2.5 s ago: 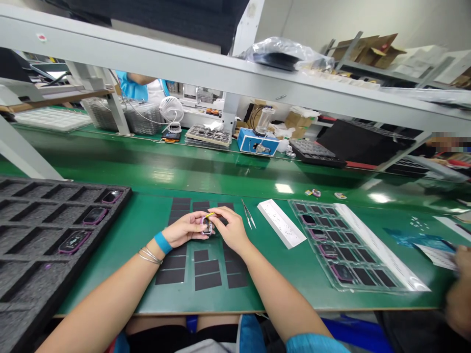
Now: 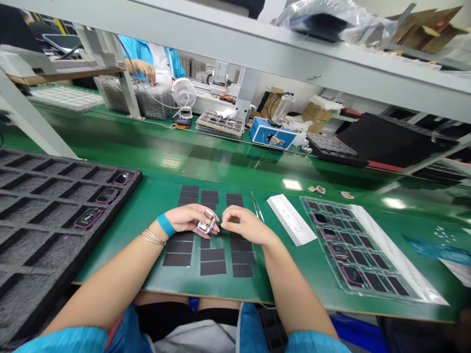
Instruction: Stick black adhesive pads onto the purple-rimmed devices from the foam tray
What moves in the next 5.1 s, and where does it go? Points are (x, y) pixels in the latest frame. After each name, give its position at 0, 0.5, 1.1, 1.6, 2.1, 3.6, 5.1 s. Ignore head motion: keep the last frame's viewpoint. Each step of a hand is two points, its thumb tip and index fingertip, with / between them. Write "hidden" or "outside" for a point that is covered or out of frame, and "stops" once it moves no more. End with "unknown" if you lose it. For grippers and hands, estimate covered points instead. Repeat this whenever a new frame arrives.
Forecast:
purple-rimmed watch case with yellow battery: (206, 226) (209, 215) (208, 217) (209, 216) (214, 217) (202, 200) (52, 253)
black adhesive pad: (222, 224) (213, 217) hidden hidden (214, 219) hidden hidden
left hand: (213, 222)/(218, 219) (217, 213)/(219, 209) (217, 214)/(220, 211) (215, 214)/(219, 209) (219, 219)/(223, 213) (208, 200)/(209, 192) (61, 256)/(52, 247)
right hand: (221, 225)/(224, 228) (213, 220)/(218, 218) (212, 217)/(218, 213) (214, 216)/(215, 213) (220, 206)/(216, 207) (214, 211)/(218, 193) (220, 208)/(219, 199)

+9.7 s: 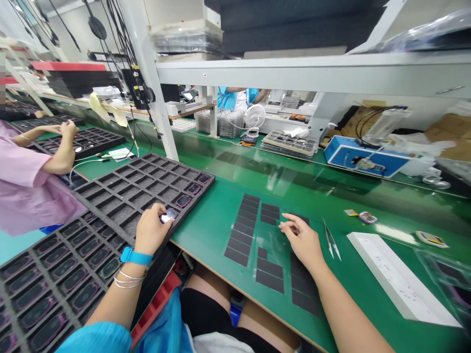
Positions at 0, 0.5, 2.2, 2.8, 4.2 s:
purple-rimmed watch case with yellow battery: (168, 216) (168, 216) hidden (280, 214) (282, 215)
metal tweezers: (330, 239) (330, 239) (330, 239) (314, 225) (317, 230)
right hand: (283, 224)/(281, 216) (283, 224)/(280, 216) (357, 229)/(350, 229) (320, 236)/(316, 233) (293, 224)/(293, 224)

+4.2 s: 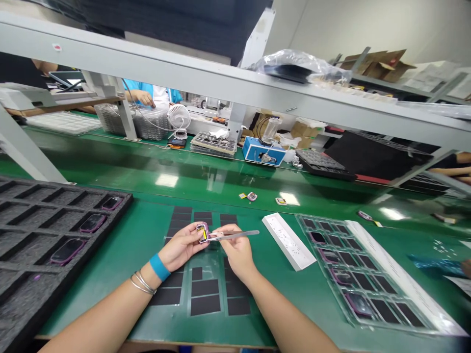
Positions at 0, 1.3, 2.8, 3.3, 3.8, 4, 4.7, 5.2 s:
purple-rimmed watch case with yellow battery: (202, 233) (312, 212) (308, 222) stops
purple-rimmed watch case with yellow battery: (252, 197) (252, 197) (191, 232) (197, 230) (199, 232) stops
metal tweezers: (235, 235) (249, 235) stops
left hand: (205, 232)/(205, 225) (215, 245)/(204, 210) (204, 235)/(208, 225) (202, 229)/(206, 219) (203, 242)/(206, 222) (203, 245)/(203, 221) (204, 242)/(200, 222) (203, 235)/(200, 221)
right hand: (217, 235)/(217, 234) (309, 211)/(305, 207) (214, 238)/(209, 231) (204, 250)/(207, 221) (206, 238)/(205, 238) (204, 240)/(203, 240) (204, 241)/(204, 239) (259, 214)/(256, 216)

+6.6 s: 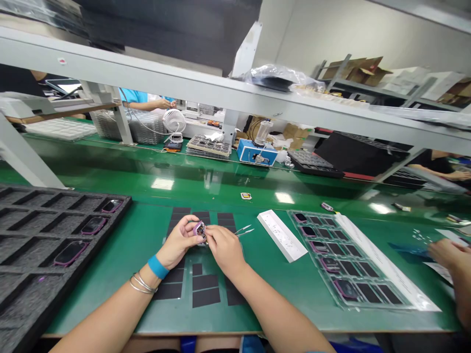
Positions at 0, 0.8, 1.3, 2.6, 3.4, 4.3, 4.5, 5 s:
purple-rimmed watch case with yellow battery: (199, 229) (197, 228) (201, 236) (196, 218) (196, 219) (204, 233) (203, 234) (209, 231)
black adhesive pad: hidden hidden hidden (206, 222) (210, 227) (206, 233) stops
left hand: (204, 238)/(198, 221) (198, 233)/(198, 219) (201, 238)/(205, 227) (197, 214)/(198, 211) (198, 214)/(198, 212) (213, 228)/(211, 226) (212, 227)/(210, 225) (213, 233)/(215, 225)
right hand: (208, 234)/(202, 235) (213, 231)/(214, 221) (214, 231)/(215, 220) (209, 227)/(205, 226) (212, 225)/(211, 227) (208, 234)/(213, 232) (208, 234)/(210, 231) (215, 223)/(215, 222)

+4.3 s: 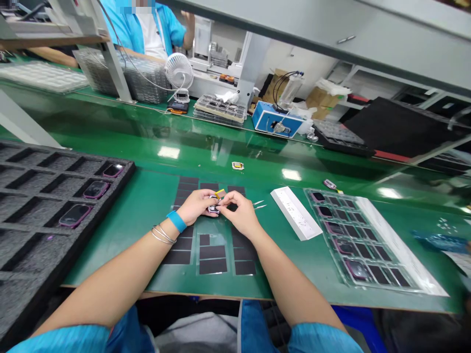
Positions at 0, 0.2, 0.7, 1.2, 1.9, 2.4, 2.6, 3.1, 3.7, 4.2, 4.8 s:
purple-rimmed watch case with yellow battery: (213, 206) (212, 206) (219, 204) (216, 201) (218, 199) (221, 202) (221, 202) (218, 192) (208, 191) (10, 260) (27, 264)
left hand: (224, 201)/(221, 199) (223, 200)/(221, 198) (224, 206)/(226, 198) (216, 196)/(222, 192) (224, 201)/(226, 192) (229, 204)/(230, 199) (229, 203)/(230, 200) (219, 192)/(222, 183) (213, 196)/(213, 172) (41, 257)/(28, 234) (181, 213)/(171, 190)
right hand: (218, 207)/(223, 205) (218, 206)/(220, 204) (226, 196)/(226, 195) (220, 202)/(214, 202) (218, 207)/(219, 186) (217, 209)/(215, 191) (219, 208)/(215, 190) (233, 194)/(237, 179) (239, 190)/(238, 183) (231, 194)/(232, 187) (229, 196)/(225, 193)

